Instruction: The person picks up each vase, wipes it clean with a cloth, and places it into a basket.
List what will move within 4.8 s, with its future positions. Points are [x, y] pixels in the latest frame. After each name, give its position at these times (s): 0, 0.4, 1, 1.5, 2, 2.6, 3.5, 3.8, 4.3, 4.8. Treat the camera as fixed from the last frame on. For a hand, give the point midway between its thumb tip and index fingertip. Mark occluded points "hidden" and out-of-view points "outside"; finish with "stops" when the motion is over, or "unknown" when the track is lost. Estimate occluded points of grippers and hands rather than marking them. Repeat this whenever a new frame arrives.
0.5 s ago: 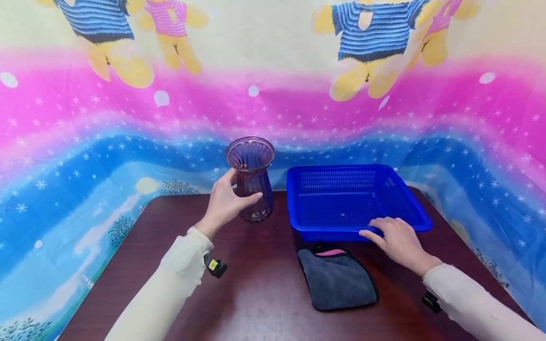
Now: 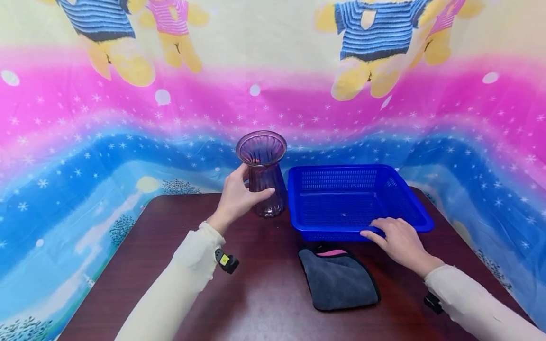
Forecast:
purple glass vase: [265, 178] [278, 174] [298, 172] [309, 172] [321, 175] [332, 180] [339, 188] [340, 193] stops
left hand: [271, 176] [285, 172] [303, 170] [313, 168] [326, 174] [335, 180] [341, 190] [342, 196] stops

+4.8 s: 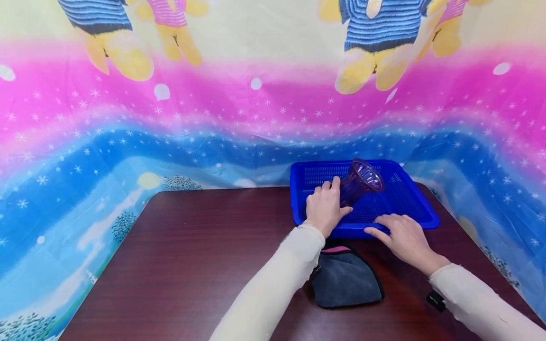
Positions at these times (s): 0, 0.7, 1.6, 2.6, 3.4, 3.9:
purple glass vase: [346, 191] [346, 197] [346, 204] [346, 206] [346, 207] hidden
left hand: [350, 193] [352, 200] [351, 208] stops

